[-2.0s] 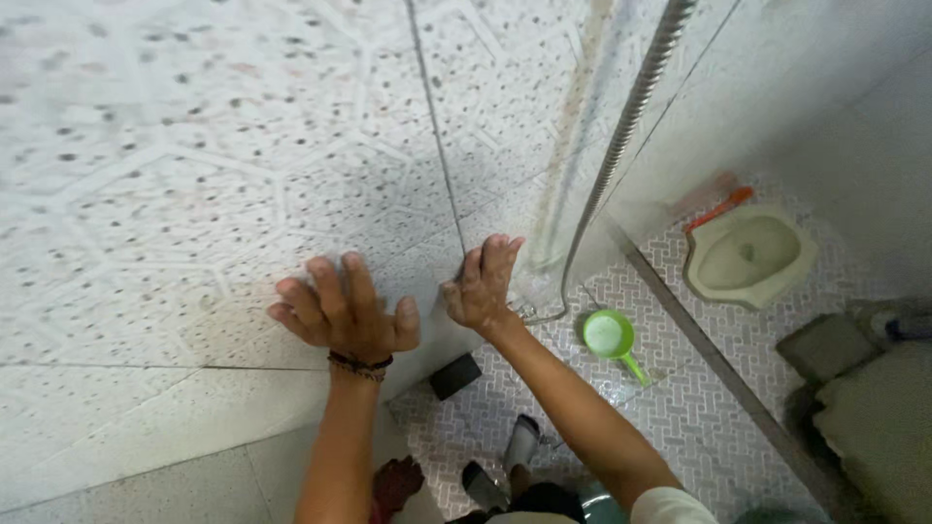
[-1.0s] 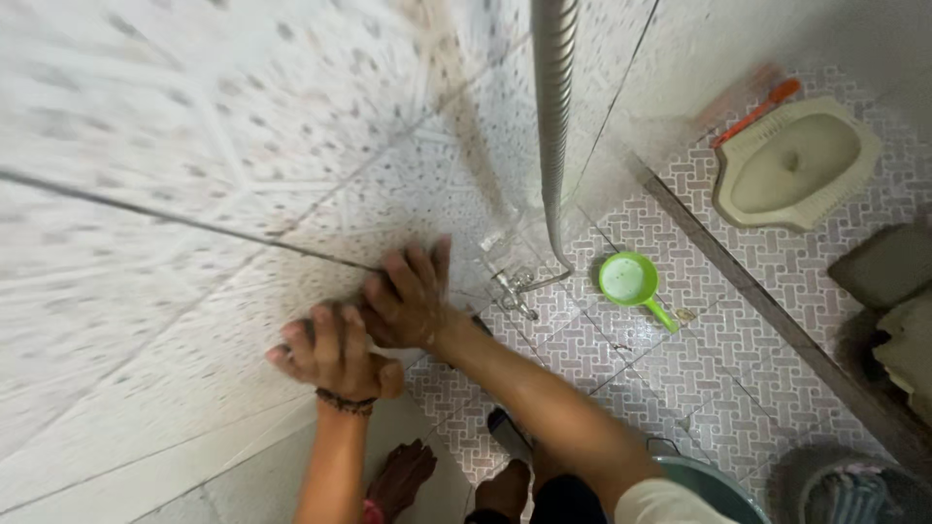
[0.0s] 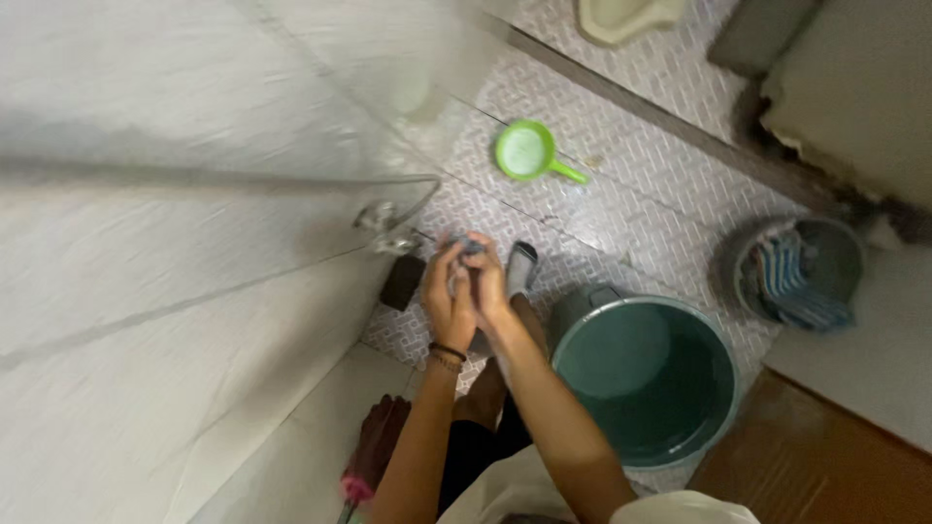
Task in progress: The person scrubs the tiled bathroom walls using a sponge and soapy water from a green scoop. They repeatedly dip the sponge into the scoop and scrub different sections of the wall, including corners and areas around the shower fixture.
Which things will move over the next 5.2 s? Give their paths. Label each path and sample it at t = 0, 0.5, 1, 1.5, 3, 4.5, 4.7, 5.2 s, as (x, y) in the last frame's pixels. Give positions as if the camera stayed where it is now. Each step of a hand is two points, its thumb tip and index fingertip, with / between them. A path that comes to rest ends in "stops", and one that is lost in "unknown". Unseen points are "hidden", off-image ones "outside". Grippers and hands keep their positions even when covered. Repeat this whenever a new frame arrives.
gray scouring sponge: (470, 250) (541, 215) (513, 208) (551, 218) hidden (338, 326) hidden hidden
left hand: (461, 268)/(460, 247) (529, 232)/(528, 226) (517, 228)/(508, 219) (548, 261)/(545, 250) (312, 362)/(271, 368) (313, 370)/(286, 368) (318, 372)/(278, 368) (309, 386)/(268, 396)
right hand: (468, 259)/(470, 239) (538, 214)/(539, 209) (513, 209)/(514, 201) (567, 209)/(549, 209) (313, 340)/(302, 338) (337, 328)/(339, 313) (327, 350)/(325, 353) (324, 349)/(309, 339)

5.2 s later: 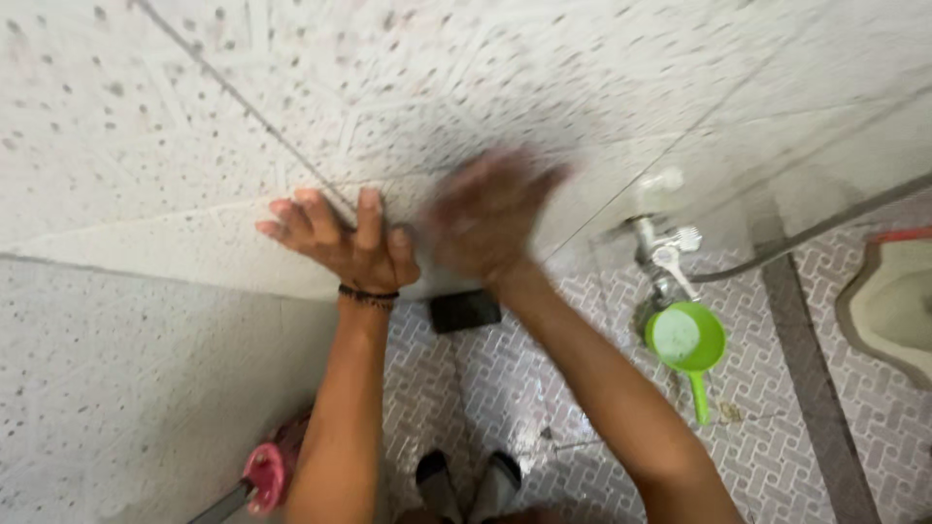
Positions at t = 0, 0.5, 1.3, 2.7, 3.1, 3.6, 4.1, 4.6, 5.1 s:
left hand: (394, 231)/(366, 187) (369, 174)/(335, 122) (347, 96)/(308, 1) (343, 124)/(286, 24) (347, 124)/(289, 22) (353, 136)/(296, 31) (343, 150)/(279, 54) (334, 150)/(273, 57) (342, 176)/(287, 86)
right hand: (440, 216)/(471, 174) (420, 180)/(473, 129) outside outside outside (463, 155)/(519, 112) (391, 184)/(390, 149) (373, 140)/(393, 92) (410, 88)/(466, 36)

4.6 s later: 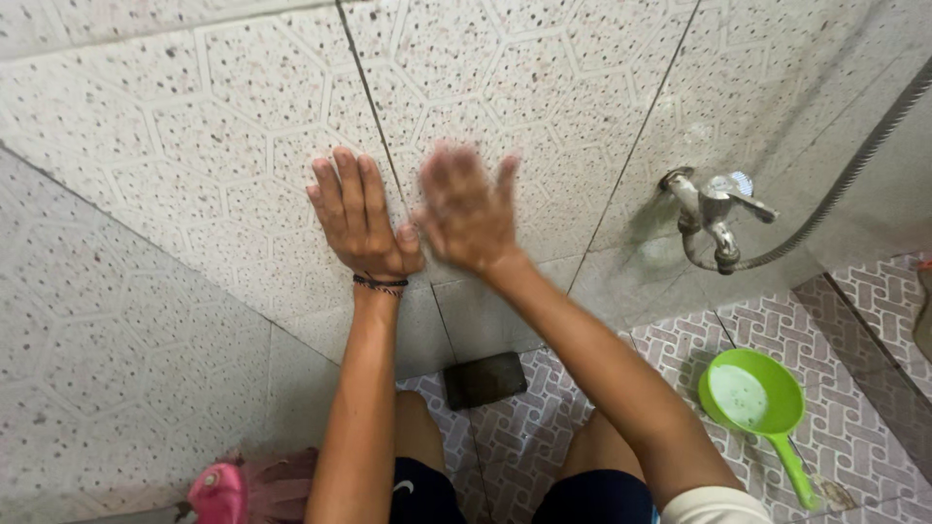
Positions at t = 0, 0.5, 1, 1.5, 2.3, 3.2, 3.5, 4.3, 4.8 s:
gray scouring sponge: hidden hidden (546, 213) (572, 233) (600, 255) (611, 275) (610, 273) (610, 273) (570, 277)
left hand: (399, 216)/(361, 157) (404, 236)/(369, 175) (408, 237)/(370, 176) (413, 227)/(378, 172) (436, 210)/(393, 158) (446, 216)/(406, 177) (450, 222)/(412, 182) (441, 227)/(423, 191) (440, 237)/(419, 201)
right hand: (427, 214)/(441, 172) (454, 170)/(490, 126) (506, 231)/(556, 196) (522, 267)/(565, 239) (595, 259)/(600, 258) (599, 276)/(607, 274) (596, 278)/(607, 272) (601, 270)/(611, 266) (570, 277)/(574, 277)

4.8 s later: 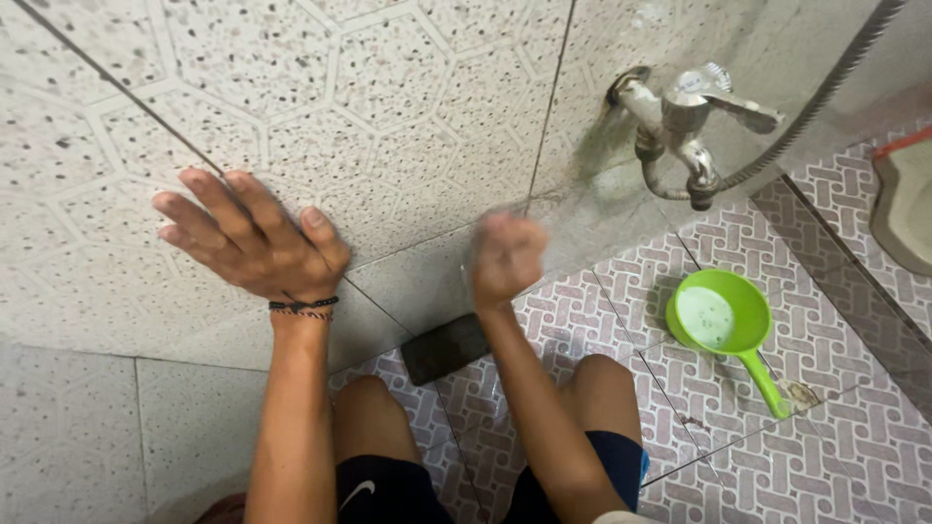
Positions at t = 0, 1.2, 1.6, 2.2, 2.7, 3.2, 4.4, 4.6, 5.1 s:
gray scouring sponge: (495, 223) (496, 168) (439, 212) (472, 83) (395, 257) (432, 276) (483, 208) (372, 299) (370, 294)
left hand: (297, 214)/(232, 173) (281, 204)/(203, 165) (254, 207)/(174, 157) (231, 231)/(159, 168) (249, 266)/(196, 202) (279, 262)/(235, 204) (303, 258)/(230, 228) (304, 261)/(233, 228) (352, 286)/(310, 240)
right hand: (495, 223)/(499, 222) (432, 200)/(504, 153) (389, 248)/(441, 185) (388, 173)/(465, 76) (373, 285)/(376, 249) (404, 298)/(431, 261) (405, 268)/(467, 238) (356, 325)/(366, 299) (356, 322)/(384, 289)

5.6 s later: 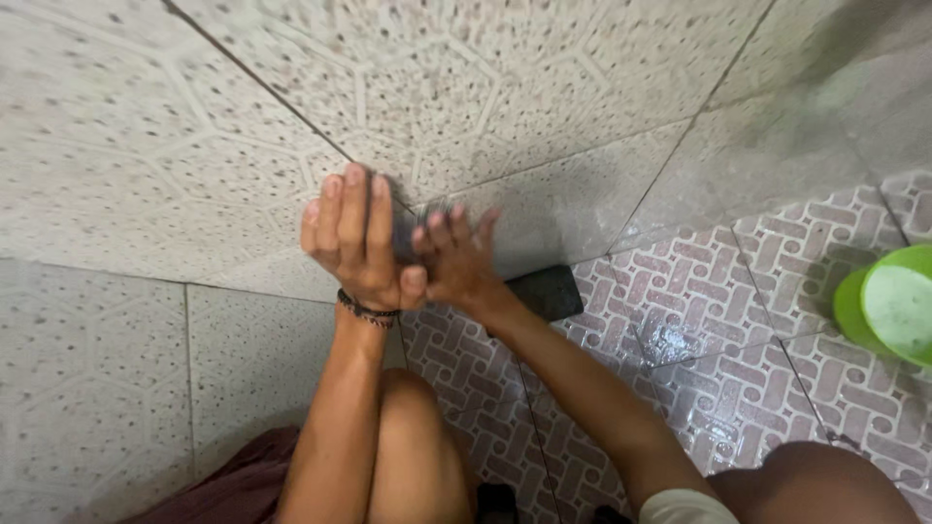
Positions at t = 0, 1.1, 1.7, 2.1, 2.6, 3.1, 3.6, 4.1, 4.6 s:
gray scouring sponge: (434, 220) (399, 239) (439, 243) (545, 240) (540, 258) (554, 245) (539, 247) (586, 198) (600, 220)
left hand: (410, 263)/(381, 181) (410, 280)/(356, 191) (425, 270)/(371, 177) (438, 250)/(374, 161) (449, 228)/(393, 163) (468, 222)/(431, 164) (497, 222)/(470, 161) (508, 224)/(481, 162) (533, 236)/(524, 165)
right hand: (408, 267)/(433, 230) (379, 269)/(386, 233) (410, 272)/(417, 239) (492, 253)/(553, 242) (490, 257)/(560, 249) (500, 250)/(574, 237) (496, 262)/(563, 240) (524, 239)/(607, 211) (563, 231)/(610, 226)

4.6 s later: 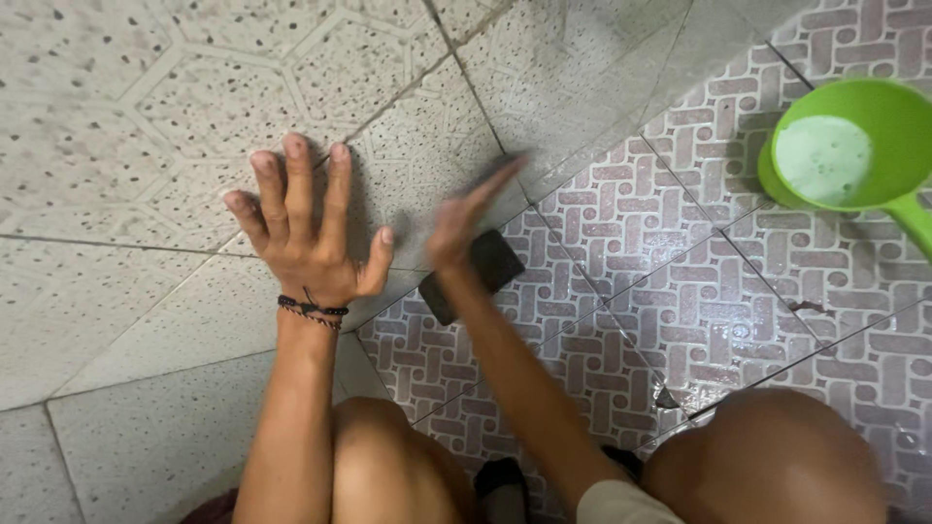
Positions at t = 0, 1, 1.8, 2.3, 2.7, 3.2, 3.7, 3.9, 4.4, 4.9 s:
gray scouring sponge: (492, 173) (520, 195) (512, 205) (514, 207) (536, 184) (516, 204) (461, 226) (437, 235) (372, 260) (379, 273)
left hand: (380, 220)/(337, 149) (401, 235)/(367, 165) (422, 232)/(397, 165) (436, 226)/(412, 161) (450, 255)/(419, 174) (361, 301)/(327, 264) (345, 305)/(302, 270) (343, 305)/(298, 271) (324, 319)/(283, 284) (304, 330)/(259, 297)
right hand: (453, 197)/(508, 175) (497, 196)/(538, 186) (485, 219)/(523, 202) (486, 225)/(522, 202) (505, 195)/(543, 181) (468, 231)/(516, 214) (452, 236)/(497, 224) (384, 284)/(426, 249) (359, 294)/(397, 254) (349, 315)/(383, 273)

